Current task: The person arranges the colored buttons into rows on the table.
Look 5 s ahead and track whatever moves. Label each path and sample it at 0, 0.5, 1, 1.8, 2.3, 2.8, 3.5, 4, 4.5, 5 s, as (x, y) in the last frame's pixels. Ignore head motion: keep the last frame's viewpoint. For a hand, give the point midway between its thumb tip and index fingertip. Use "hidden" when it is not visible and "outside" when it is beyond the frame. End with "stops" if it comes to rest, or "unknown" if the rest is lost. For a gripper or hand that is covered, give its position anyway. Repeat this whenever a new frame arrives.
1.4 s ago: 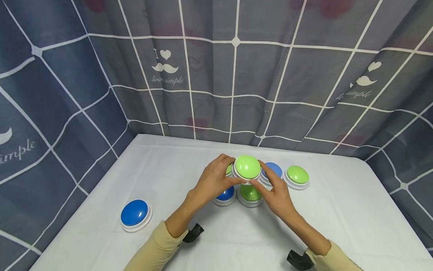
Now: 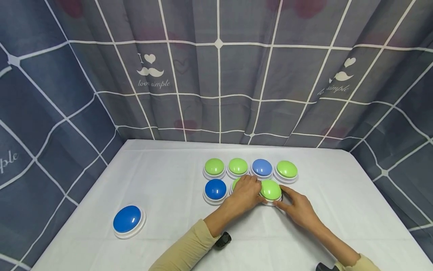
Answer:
blue button with white base: (129, 221) (129, 221) (129, 221) (126, 221) (126, 219) (141, 206) (215, 176) (272, 182) (296, 191) (300, 195)
left hand: (261, 196) (255, 193) (180, 192) (118, 228) (118, 228) (133, 213) (207, 182) (265, 186) (289, 195) (291, 201)
right hand: (277, 195) (276, 194) (216, 194) (137, 215) (132, 220) (146, 206) (220, 179) (279, 187) (304, 196) (306, 200)

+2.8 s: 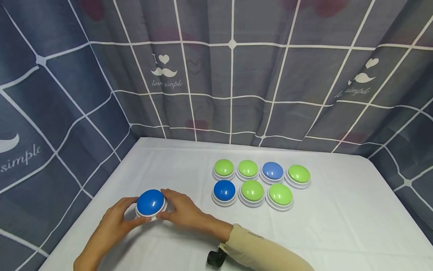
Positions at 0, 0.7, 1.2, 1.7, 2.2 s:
blue button with white base: (151, 204) (224, 178) (284, 188) (309, 198) (313, 202)
left hand: (143, 211) (216, 183) (275, 191) (301, 201) (303, 207)
right hand: (156, 204) (229, 181) (290, 192) (316, 203) (319, 207)

